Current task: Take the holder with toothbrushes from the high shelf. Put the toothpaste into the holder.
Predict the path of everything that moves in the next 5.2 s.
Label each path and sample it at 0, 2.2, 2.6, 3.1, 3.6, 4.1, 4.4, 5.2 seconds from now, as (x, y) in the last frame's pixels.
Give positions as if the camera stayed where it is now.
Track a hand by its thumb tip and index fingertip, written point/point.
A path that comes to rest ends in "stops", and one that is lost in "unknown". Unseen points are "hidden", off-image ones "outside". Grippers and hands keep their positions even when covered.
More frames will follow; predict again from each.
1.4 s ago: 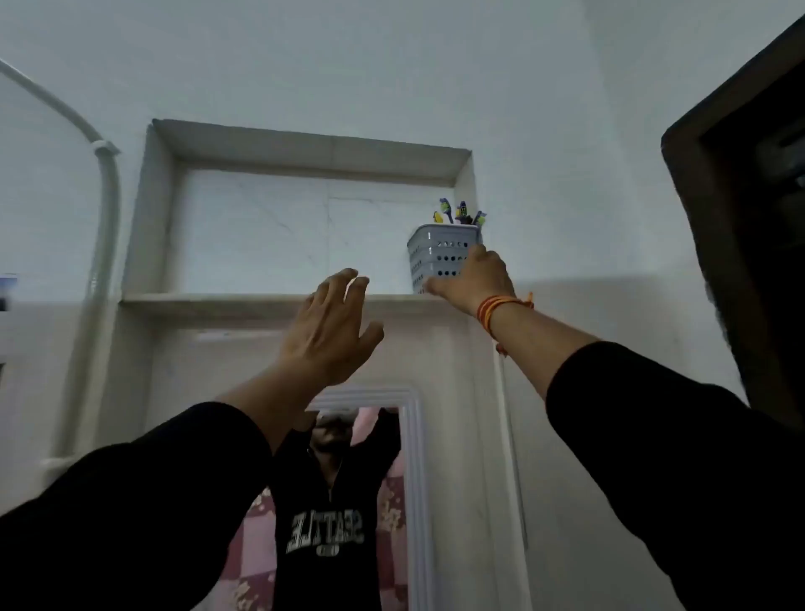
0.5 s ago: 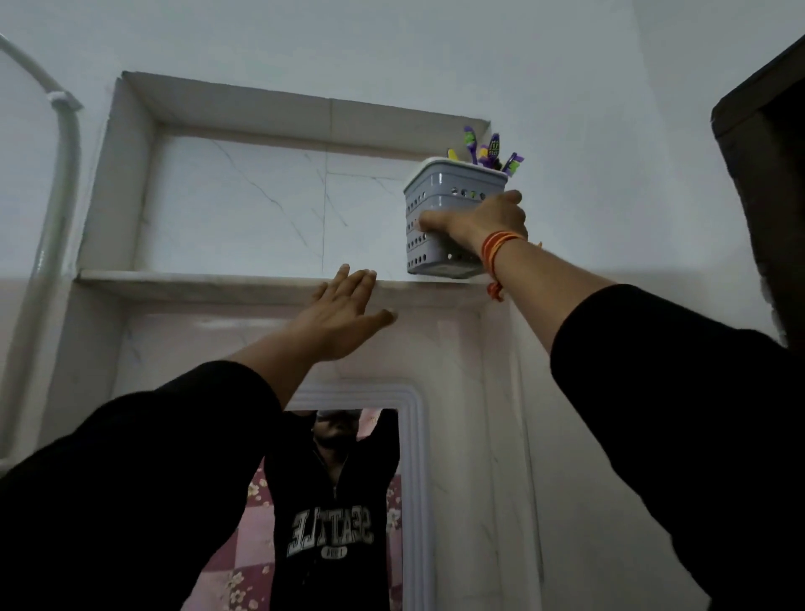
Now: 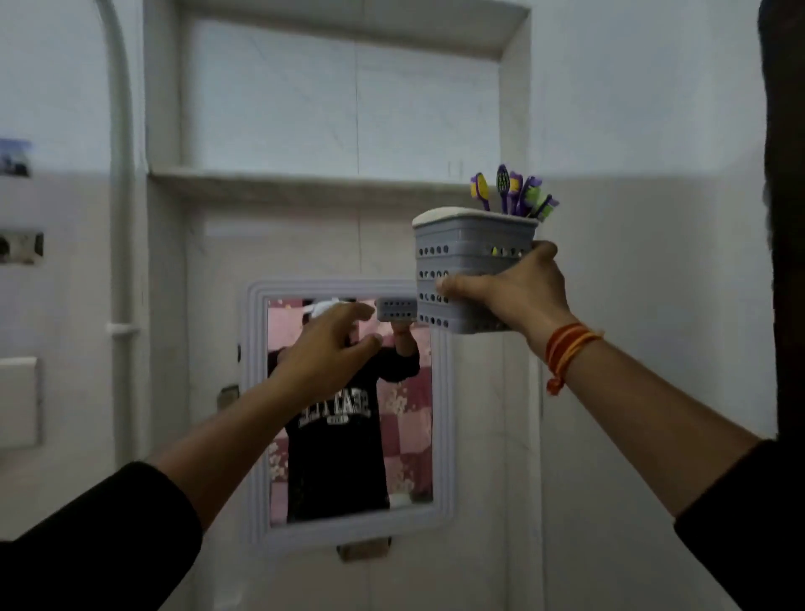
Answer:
grey toothbrush holder: (473, 270) outside outside outside outside outside stops
left hand: (381, 334)/(373, 310) outside outside outside outside outside outside outside
right hand: (437, 278)/(515, 251) outside outside outside outside outside outside outside

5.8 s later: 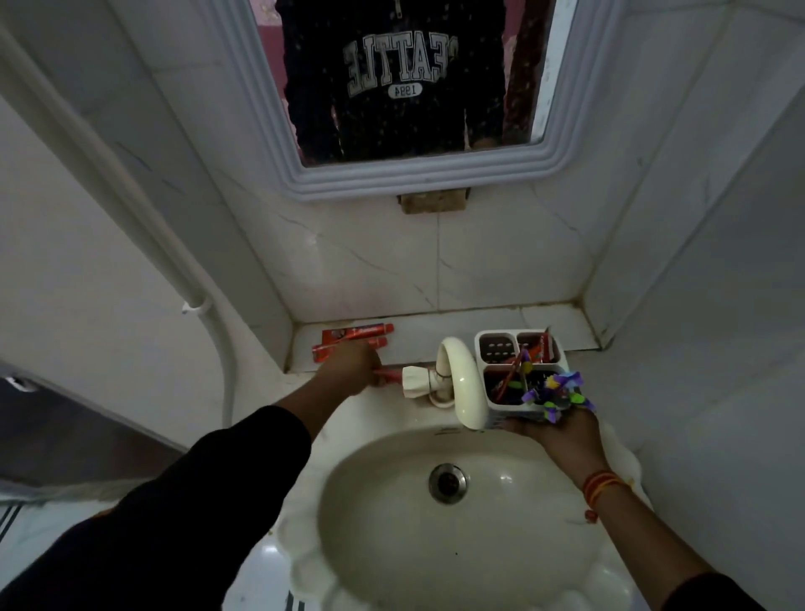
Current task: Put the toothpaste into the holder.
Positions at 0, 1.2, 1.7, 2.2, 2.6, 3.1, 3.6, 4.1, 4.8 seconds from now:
small red toothpaste tube: (386, 374) (520, 350) (523, 363) (526, 376) stops
slim red toothpaste tube: (342, 349) (342, 349) (342, 349) (357, 346) (369, 343) (487, 346) (497, 352) stops
slim red toothpaste tube: (356, 333) (356, 333) (356, 333) (356, 333) (356, 333) (373, 328) (388, 325) (403, 321) (476, 298)
left hand: (382, 384)/(376, 378) (520, 320)/(510, 304) (522, 372)/(511, 347) (381, 345)/(386, 331) (386, 343)/(386, 324) (496, 344)/(484, 330) (389, 323)/(382, 315) (405, 337)/(398, 316) (474, 326)/(471, 330)
right hand: (504, 427)/(529, 387) (509, 429)/(530, 389) (507, 428)/(529, 387) (501, 428)/(518, 397) (505, 431)/(520, 394) (508, 433)/(521, 395) (504, 423)/(517, 403) (502, 427)/(519, 397) (507, 431)/(524, 393)

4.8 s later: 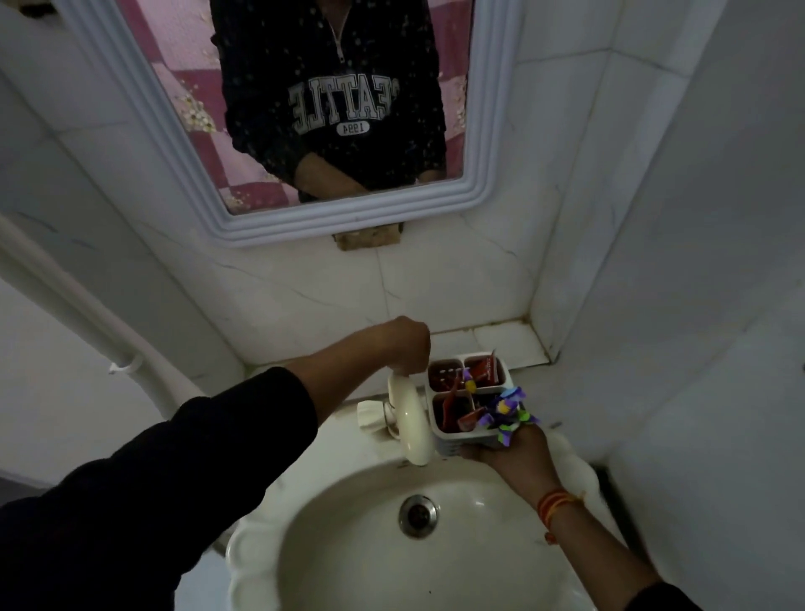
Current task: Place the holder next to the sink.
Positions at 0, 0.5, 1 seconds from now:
grey toothbrush holder: (472, 401) (499, 334) (506, 326)
slim red toothpaste tube: (422, 327) (472, 306) hidden
left hand: (421, 356)/(421, 359) (468, 306)/(463, 313) (462, 319)/(469, 317)
right hand: (464, 457)/(479, 417) (504, 373)/(511, 342) (516, 361)/(531, 335)

